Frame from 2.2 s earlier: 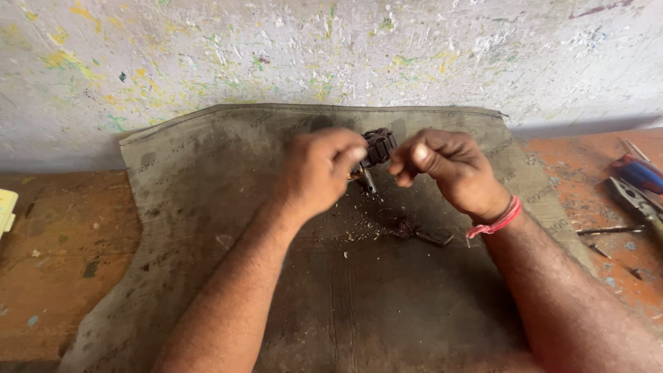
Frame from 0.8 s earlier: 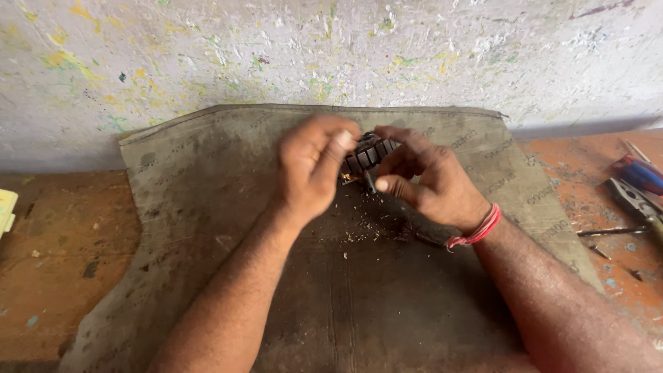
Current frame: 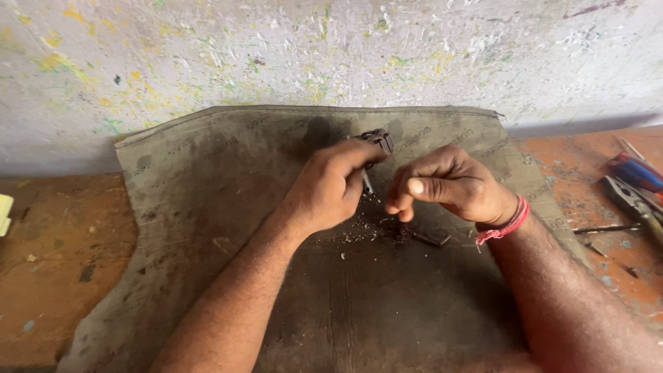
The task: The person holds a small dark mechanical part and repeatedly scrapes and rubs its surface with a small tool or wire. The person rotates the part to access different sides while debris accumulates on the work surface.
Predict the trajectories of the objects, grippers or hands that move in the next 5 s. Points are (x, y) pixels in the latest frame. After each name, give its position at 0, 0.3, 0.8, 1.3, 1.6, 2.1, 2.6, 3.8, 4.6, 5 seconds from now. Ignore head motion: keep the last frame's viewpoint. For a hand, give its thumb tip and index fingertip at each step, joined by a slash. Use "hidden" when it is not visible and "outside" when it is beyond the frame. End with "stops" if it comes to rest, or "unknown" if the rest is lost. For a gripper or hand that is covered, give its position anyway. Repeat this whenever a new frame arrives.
left hand: (360, 170)/(383, 156) (364, 174)/(378, 166) (352, 135)/(357, 131) (414, 210)/(417, 217) (381, 236)/(381, 242) (400, 213)/(416, 200) (364, 155)/(369, 153) (369, 149)/(369, 147) (393, 163)/(395, 162) (331, 141)/(331, 142)
right hand: (415, 185)/(408, 206) (494, 138)/(482, 165) (444, 170)/(458, 176) (447, 157)/(467, 174) (468, 146)/(459, 142) (393, 197)/(379, 188) (414, 174)/(409, 174) (482, 116)/(473, 137) (488, 114)/(480, 139) (530, 79)/(519, 89)

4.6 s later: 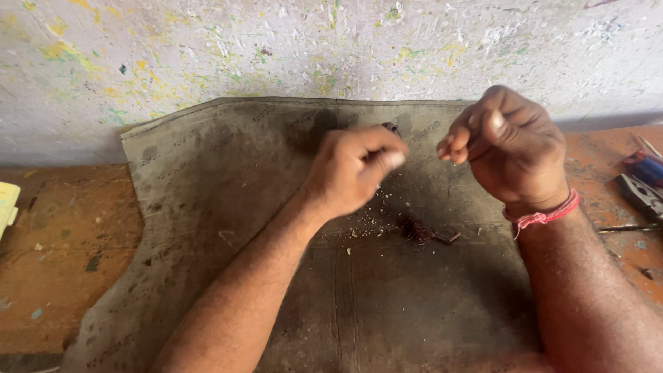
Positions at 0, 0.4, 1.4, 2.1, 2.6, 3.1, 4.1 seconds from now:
dark motor stator with shaft: (387, 130) (387, 130) (387, 130) (387, 130) (387, 130) (364, 152) (371, 144)
left hand: (399, 158)/(400, 158) (336, 135)/(336, 136) (395, 159)/(395, 144) (363, 145)/(363, 147) (372, 122)/(374, 122) (410, 224)/(418, 222) (391, 159)/(378, 134)
right hand: (498, 107)/(488, 133) (541, 73)/(529, 83) (432, 179)/(427, 189) (474, 129)/(461, 158) (540, 86)/(525, 121) (388, 171)/(392, 172) (430, 197)/(420, 195)

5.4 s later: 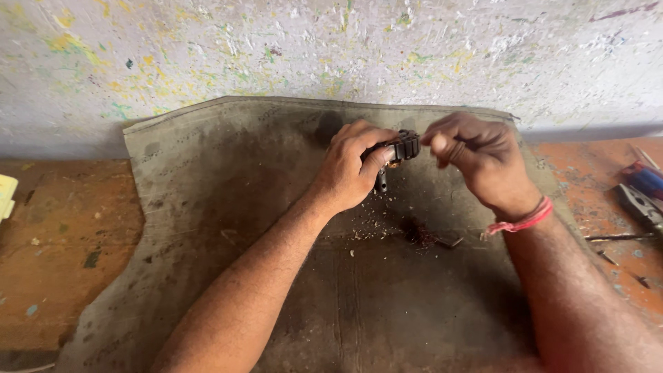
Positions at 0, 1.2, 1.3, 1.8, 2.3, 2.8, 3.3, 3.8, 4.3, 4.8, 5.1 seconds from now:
left hand: (390, 151)/(394, 137) (389, 152)/(394, 135) (390, 153)/(394, 136) (388, 153)/(393, 134) (395, 158)/(394, 135) (394, 194)/(394, 125) (392, 195)/(395, 120) (372, 179)/(390, 126) (384, 186)/(391, 130) (389, 185)/(392, 128) (391, 186)/(395, 129)
right hand: (435, 142)/(429, 143) (471, 124)/(460, 121) (460, 127)/(450, 122) (434, 193)/(440, 186) (460, 223)/(458, 219) (446, 161)/(473, 184) (422, 153)/(425, 143) (439, 201)/(428, 203) (446, 147)/(442, 147) (502, 118)/(505, 120) (459, 133)/(454, 137)

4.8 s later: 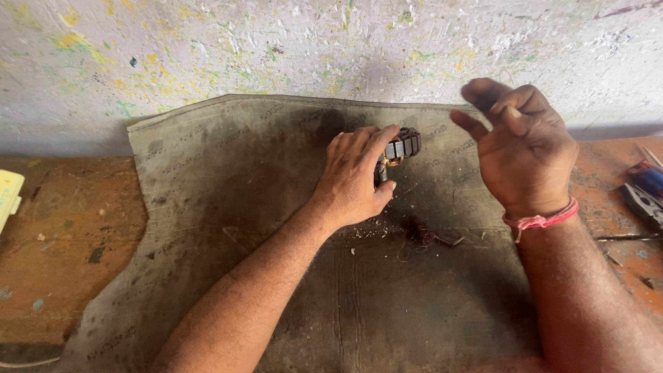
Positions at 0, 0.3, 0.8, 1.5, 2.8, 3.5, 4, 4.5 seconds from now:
left hand: (390, 184)/(393, 126) (392, 185)/(396, 127) (392, 185)/(395, 127) (392, 188)/(394, 128) (392, 167)/(382, 140) (392, 168)/(385, 141) (392, 167)/(385, 141) (389, 177)/(393, 137)
right hand: (506, 116)/(509, 118) (462, 131)/(457, 135) (469, 131)/(465, 141) (504, 105)/(500, 115) (425, 148)/(418, 139) (418, 144)/(421, 142) (427, 157)/(425, 159) (425, 149)/(426, 154)

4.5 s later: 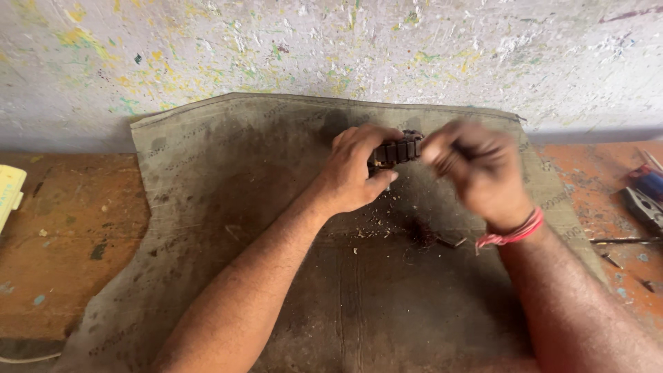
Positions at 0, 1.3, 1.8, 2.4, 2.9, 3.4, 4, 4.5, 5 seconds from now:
tangled copper wire bundle: (420, 231) (420, 231) (420, 231) (420, 231) (419, 221) (438, 175) (429, 173) (431, 200) (433, 184)
left hand: (392, 176)/(396, 137) (377, 174)/(396, 135) (378, 174)/(397, 135) (387, 178)/(396, 136) (391, 170)/(398, 132) (438, 193)/(441, 148) (432, 187)/(422, 160) (431, 210)/(431, 188) (425, 195)/(415, 181)
right hand: (429, 149)/(430, 154) (462, 121)/(444, 123) (424, 177)/(409, 185) (425, 198)/(439, 181) (418, 236)/(412, 221) (451, 158)/(434, 152) (467, 155)/(461, 131) (438, 168)/(437, 165) (449, 165)/(447, 164)

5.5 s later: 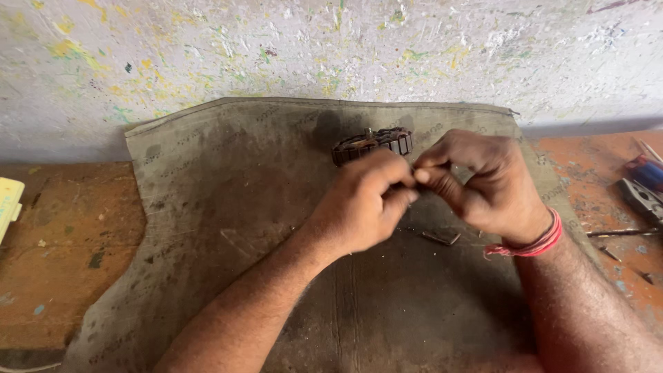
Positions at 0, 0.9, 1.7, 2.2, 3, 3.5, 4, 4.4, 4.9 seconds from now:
tangled copper wire bundle: (413, 180) (422, 168) (412, 178) (415, 162) hidden hidden hidden (428, 248) (428, 248)
left hand: (406, 186)/(401, 181) (403, 174)/(404, 149) (395, 175)/(398, 181) (426, 189)/(408, 134) (393, 162)/(382, 138) (364, 138)/(366, 125) (369, 158)/(369, 133) (368, 158)/(370, 137) (380, 157)/(377, 140)
right hand: (424, 175)/(424, 176) (409, 186)/(413, 165) (398, 203)/(391, 162) (406, 171)/(413, 149) (364, 215)/(367, 135) (421, 137)/(424, 136) (412, 138)/(424, 170) (415, 183)/(419, 174) (397, 176)/(393, 180)

